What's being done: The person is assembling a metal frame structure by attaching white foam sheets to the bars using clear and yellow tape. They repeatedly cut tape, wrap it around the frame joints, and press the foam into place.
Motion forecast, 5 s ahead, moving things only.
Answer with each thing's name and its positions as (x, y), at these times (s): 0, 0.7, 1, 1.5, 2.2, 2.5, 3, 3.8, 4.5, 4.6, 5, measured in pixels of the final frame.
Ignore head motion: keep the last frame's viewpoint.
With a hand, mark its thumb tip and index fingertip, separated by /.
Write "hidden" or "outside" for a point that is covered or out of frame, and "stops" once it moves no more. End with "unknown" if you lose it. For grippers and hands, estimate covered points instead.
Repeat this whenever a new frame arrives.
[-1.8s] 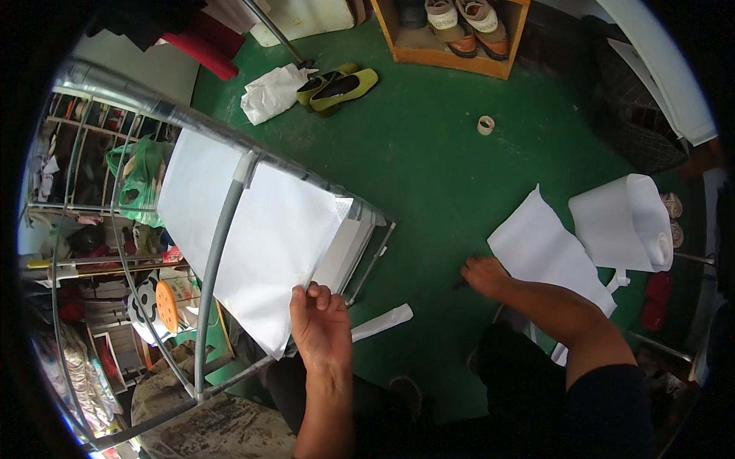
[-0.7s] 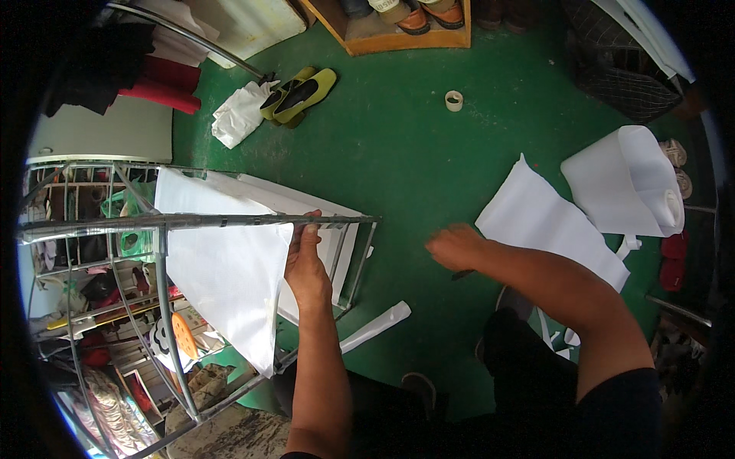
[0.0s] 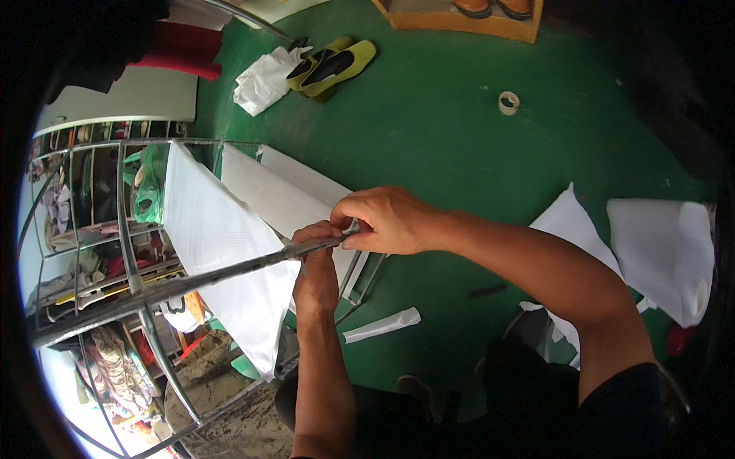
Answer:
grey metal tube rack: (172, 287) (193, 267) (191, 269) (183, 287) (229, 292) (252, 287) (269, 284) (261, 309) (259, 303) (260, 306) (266, 313)
white foam shelf sheet: (227, 252) (225, 229) (227, 231) (226, 244) (223, 266) (231, 267) (235, 265) (215, 277) stops
black cutter blade: (486, 291) (486, 291) (486, 291) (486, 291) (486, 291) (486, 291) (486, 291) (489, 294) (347, 252) (342, 255) (305, 271)
left hand: (322, 241)/(325, 232) (323, 260)/(317, 254) (328, 261)/(311, 257) (325, 252)/(322, 240) (313, 255)/(322, 225) (340, 259)/(336, 228) (338, 265)/(337, 236) (301, 273)/(285, 267) (310, 282)/(301, 267) (311, 283)/(301, 269) (310, 283)/(297, 275)
right hand: (350, 245)/(345, 227) (349, 246)/(347, 227) (347, 249)/(346, 233) (351, 236)/(348, 225) (319, 244)/(304, 228) (329, 238)/(336, 234) (353, 236)/(359, 236) (502, 297)/(504, 290) (373, 265)/(364, 267) (370, 268)/(361, 271) (348, 281)/(317, 288)

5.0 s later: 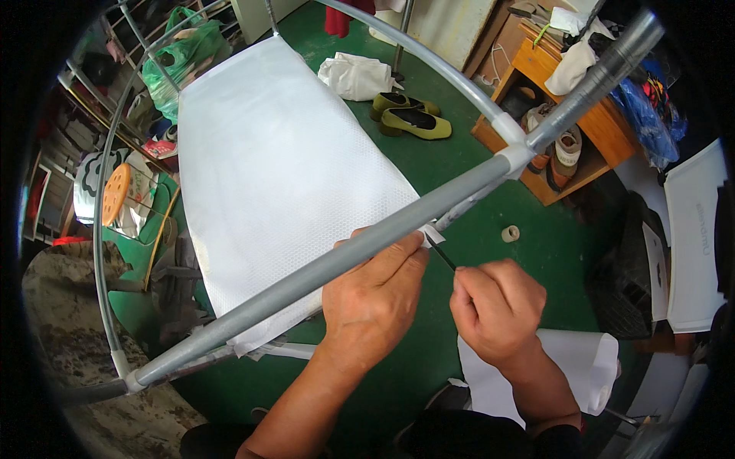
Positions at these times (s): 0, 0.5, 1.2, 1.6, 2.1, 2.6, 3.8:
grey metal tube rack: (316, 270) (321, 287) (323, 284) (321, 275) (318, 265) (311, 246) (274, 205)
black cutter blade: (442, 254) (442, 252) (441, 250) (441, 244) (449, 258) (449, 255) (414, 333)
right hand: (468, 280)/(466, 272) (461, 274)/(458, 265) (455, 273)/(452, 264) (453, 266)/(452, 256) (466, 284)/(466, 273) (463, 278)/(463, 270) (418, 324)/(421, 319)

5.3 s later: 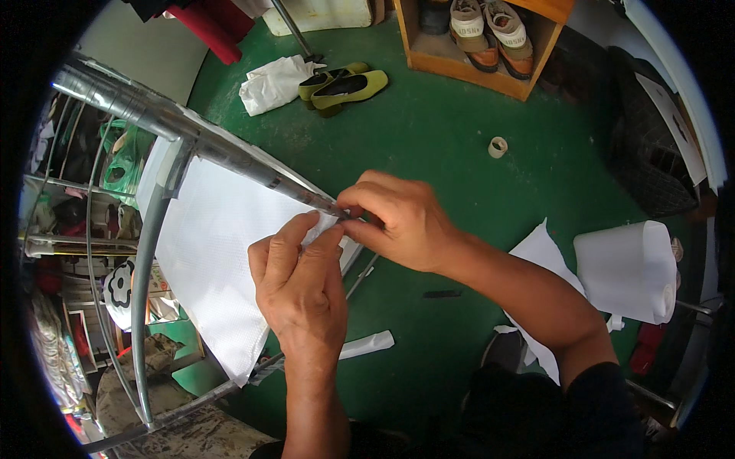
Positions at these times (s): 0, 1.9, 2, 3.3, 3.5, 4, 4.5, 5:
grey metal tube rack: (184, 241) (238, 294) (238, 294) (255, 269) (253, 262) stops
black cutter blade: (441, 294) (441, 295) (441, 295) (278, 372) (273, 368) (278, 365) (287, 364) (390, 335)
left hand: (327, 252)/(334, 231) (264, 402)/(249, 398) (256, 398)/(239, 391) (267, 378)/(252, 372) stops
right hand: (348, 226)/(349, 205) (448, 298)/(450, 291) (448, 297)/(450, 292) (283, 383)/(285, 372) (282, 379)/(286, 372) (280, 379)/(289, 375) (284, 384)/(295, 382) (386, 345)/(390, 336)

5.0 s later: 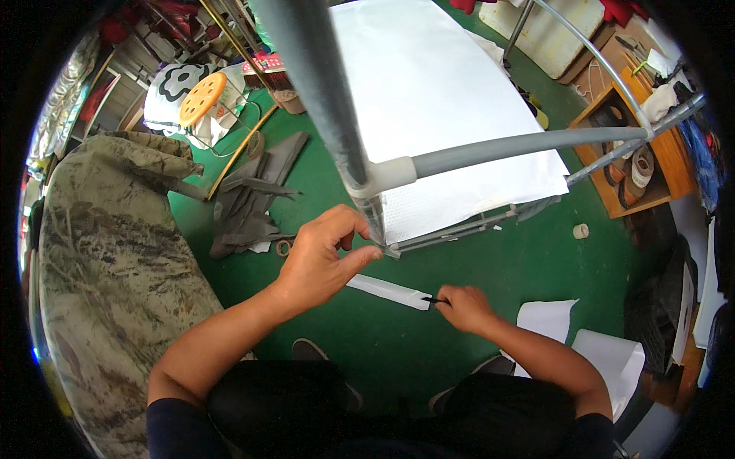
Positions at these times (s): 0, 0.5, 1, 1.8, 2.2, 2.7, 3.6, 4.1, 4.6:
grey metal tube rack: (454, 157) (460, 155) (465, 159) (467, 165) (437, 159) (404, 117) (412, 143) (407, 152) (396, 92)
white foam shelf sheet: (442, 115) (442, 115) (442, 115) (422, 114) (423, 124) (445, 126) (492, 110) (474, 96) (451, 57)
left hand: (373, 255)/(364, 241) (371, 248)/(365, 239) (376, 251)/(368, 243) (378, 248)/(380, 240) (365, 247)/(370, 239) (352, 244)/(358, 237) (337, 260)/(338, 256) (328, 228)/(330, 230) (318, 185)/(317, 185)
right hand: (437, 305)/(443, 300) (397, 266)/(402, 256) (397, 266)/(400, 260) (395, 239)/(391, 232) (389, 251)/(385, 241) (359, 245)/(353, 240) (493, 201)/(480, 222) (488, 206)/(472, 216) (468, 172)/(452, 183)

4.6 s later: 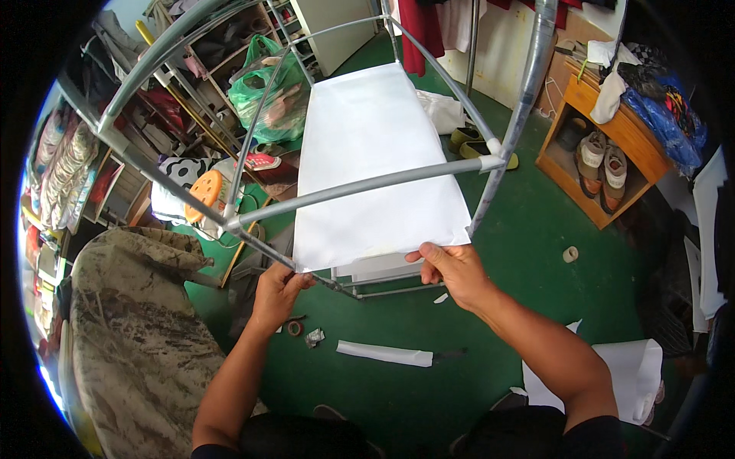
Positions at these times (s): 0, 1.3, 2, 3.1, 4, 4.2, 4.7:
grey metal tube rack: (356, 187) (373, 150) (367, 103) (339, 97) stops
white foam shelf sheet: (373, 166) (335, 141) stops
yellow packing tape roll: hidden hidden hidden outside outside outside (363, 430)
clear tape strip: hidden hidden hidden hidden hidden (431, 399) (448, 334)
left hand: (307, 277)/(307, 276) (422, 416)/(409, 376) unknown
right hand: (424, 248)/(413, 260) (455, 248)/(475, 230) (469, 239)/(482, 221) outside/(390, 401) (441, 389)/(449, 384) (458, 377)/(467, 370) (499, 281)/(503, 284)

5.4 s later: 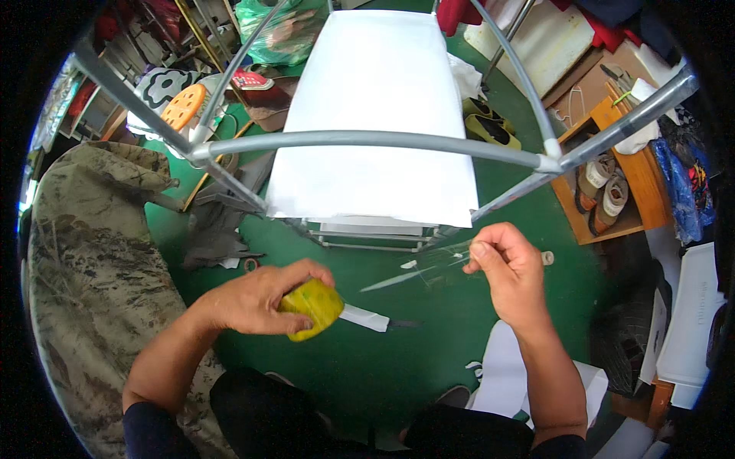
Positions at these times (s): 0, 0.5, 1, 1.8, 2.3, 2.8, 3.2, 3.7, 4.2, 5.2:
yellow packing tape roll: (310, 309) (250, 258) (257, 270) (324, 349) (304, 349) (259, 377) (258, 387) (252, 377) (300, 306) (236, 302)
clear tape strip: (408, 275) (365, 246) (376, 253) (394, 309) (426, 349) (454, 434) hidden hidden hidden (402, 368)
left hand: (309, 323)/(327, 283) (257, 240)/(256, 234) (265, 246)/(265, 248) (323, 352)/(323, 344) (321, 377)/(326, 351) (294, 435)/(302, 435) outside (262, 434)/(254, 432) (312, 326)/(319, 314) (283, 388)/(279, 372)
right hand: (478, 243)/(477, 246) (477, 229)/(474, 228) (474, 239)/(473, 241) (442, 288)/(446, 288) (566, 312)/(575, 316) (634, 429)/(638, 413) (636, 456)/outside (632, 413)/(631, 400) (603, 386)/(603, 387) (527, 291)/(542, 283)

